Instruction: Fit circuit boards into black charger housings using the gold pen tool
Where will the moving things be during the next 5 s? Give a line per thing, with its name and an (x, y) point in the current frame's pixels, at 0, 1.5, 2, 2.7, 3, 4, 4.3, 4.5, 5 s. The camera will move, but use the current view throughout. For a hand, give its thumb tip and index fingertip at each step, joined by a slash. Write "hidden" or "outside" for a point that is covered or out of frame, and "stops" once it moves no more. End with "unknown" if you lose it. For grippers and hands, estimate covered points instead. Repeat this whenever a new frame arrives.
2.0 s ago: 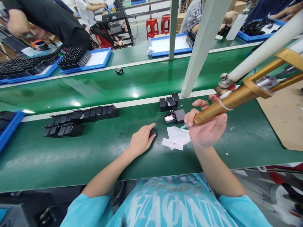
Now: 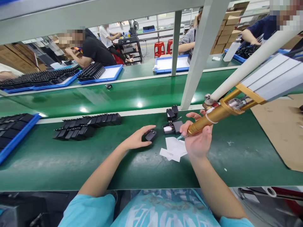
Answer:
gold pen-shaped glue dispenser: (214, 116) (181, 106) (179, 106) (176, 109) (180, 107) (213, 81) stops
black charger housing: (150, 136) (144, 135) (147, 135) (150, 137) (149, 133) (150, 136) stops
left hand: (151, 142)/(156, 128) (148, 139)/(146, 131) (152, 137)/(149, 129) (156, 140)/(152, 131) (153, 137)/(149, 131) (153, 140)/(152, 133) stops
right hand: (208, 125)/(201, 114) (174, 110)/(168, 108) (177, 113)/(167, 103) (171, 118)/(163, 107) (174, 117)/(170, 103) (180, 120)/(176, 120) (178, 120)/(175, 122) (177, 122)/(176, 124) (185, 124)/(182, 124)

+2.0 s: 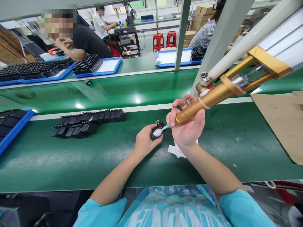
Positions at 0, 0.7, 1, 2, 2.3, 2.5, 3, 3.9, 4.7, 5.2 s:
gold pen-shaped glue dispenser: (206, 101) (206, 104) (208, 102) (226, 86) stops
black charger housing: (157, 132) (161, 134) (158, 130) (158, 133) (159, 133) (158, 134) (159, 134) (164, 144) stops
black tweezers: hidden hidden hidden hidden hidden (182, 118) (186, 119) (184, 140) stops
left hand: (161, 134)/(158, 126) (166, 137)/(161, 128) (162, 134)/(157, 127) (160, 136)/(158, 130) (160, 137)/(159, 130) (161, 137)/(159, 130) (161, 138)/(160, 131) (167, 148)/(167, 138) stops
right hand: (202, 108)/(186, 98) (198, 114)/(184, 101) (200, 113)/(191, 98) (189, 116)/(183, 116) (185, 116)/(182, 118) (185, 118)/(182, 120) (192, 121)/(188, 120) (178, 145)/(178, 141) stops

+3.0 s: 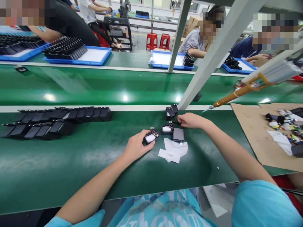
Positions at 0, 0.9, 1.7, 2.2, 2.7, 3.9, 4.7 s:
black charger housing: (150, 137) (156, 149) (156, 148) (156, 148) (156, 147) (158, 149) (135, 133)
black tweezers: (177, 122) (178, 146) (178, 144) (178, 146) (181, 145) (184, 145) (164, 129)
left hand: (152, 141)/(151, 134) (159, 153)/(159, 142) (159, 153)/(158, 142) (159, 153)/(158, 142) (158, 153)/(158, 142) (159, 155)/(161, 142) (137, 138)/(137, 131)
right hand: (182, 124)/(179, 123) (170, 150)/(171, 147) (170, 149)/(172, 145) (169, 150)/(170, 146) (173, 150)/(174, 147) (176, 151)/(178, 147) (161, 136)/(157, 115)

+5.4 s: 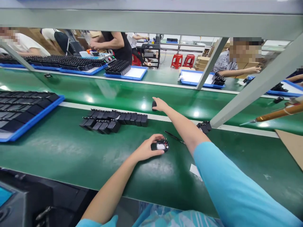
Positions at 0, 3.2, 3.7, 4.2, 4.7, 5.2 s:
dark gray charger housing: (212, 150) (212, 150) (212, 151) (213, 150) (215, 142) (206, 145)
black two-pin charger: (154, 105) (176, 131) (181, 132) (189, 141) (191, 139) (190, 138)
left hand: (163, 153)/(163, 137) (165, 122)/(164, 112) (186, 138)/(186, 123) (196, 151)/(202, 134) (199, 148)/(203, 135) (198, 147)/(199, 132)

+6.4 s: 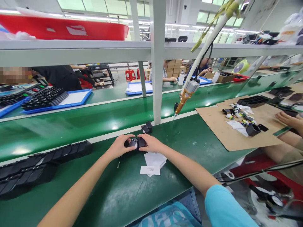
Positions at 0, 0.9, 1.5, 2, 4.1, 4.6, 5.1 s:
black charger with white insert: (134, 143) (131, 137) (142, 131) stops
dark gray charger housing: (141, 143) (134, 137) (146, 133) stops
black two-pin charger: (128, 143) (127, 140) (137, 132) stops
black two-pin charger: (176, 107) (176, 107) (176, 107) hidden (133, 119) (129, 142) (132, 138)
left hand: (136, 146)/(136, 137) (132, 147)/(130, 128) (142, 138)/(142, 123) (136, 163)/(139, 158) unknown
right hand: (140, 150)/(138, 136) (135, 142)/(130, 134) (150, 135)/(144, 127) (159, 173)/(157, 167) (123, 116)/(126, 115) (116, 144)/(126, 138) (150, 170)/(150, 165)

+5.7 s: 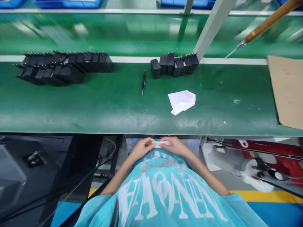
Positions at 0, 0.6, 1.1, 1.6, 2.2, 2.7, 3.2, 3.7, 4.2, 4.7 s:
white paper strip: (160, 144) (160, 136) (159, 140) (158, 139) (157, 139) (143, 138) (146, 139) (152, 142) (147, 141) (154, 141)
small white paper scrap: hidden hidden hidden hidden hidden hidden hidden hidden (169, 139) (174, 117)
left hand: (156, 144)/(155, 143) (157, 137)/(158, 134) (159, 136)/(160, 137) (156, 130)/(155, 131) (160, 135)/(160, 134) (145, 133)/(144, 133) (149, 135)/(148, 134) (154, 140)/(153, 141) (150, 137)/(151, 137) (155, 141)/(156, 137)
right hand: (160, 146)/(159, 146) (162, 136)/(163, 137) (160, 139)/(160, 139) (166, 132)/(165, 135) (168, 130)/(161, 132) (174, 138)/(156, 141) (165, 139)/(158, 141) (162, 139)/(159, 139) (169, 140)/(166, 139) (167, 148)/(163, 145)

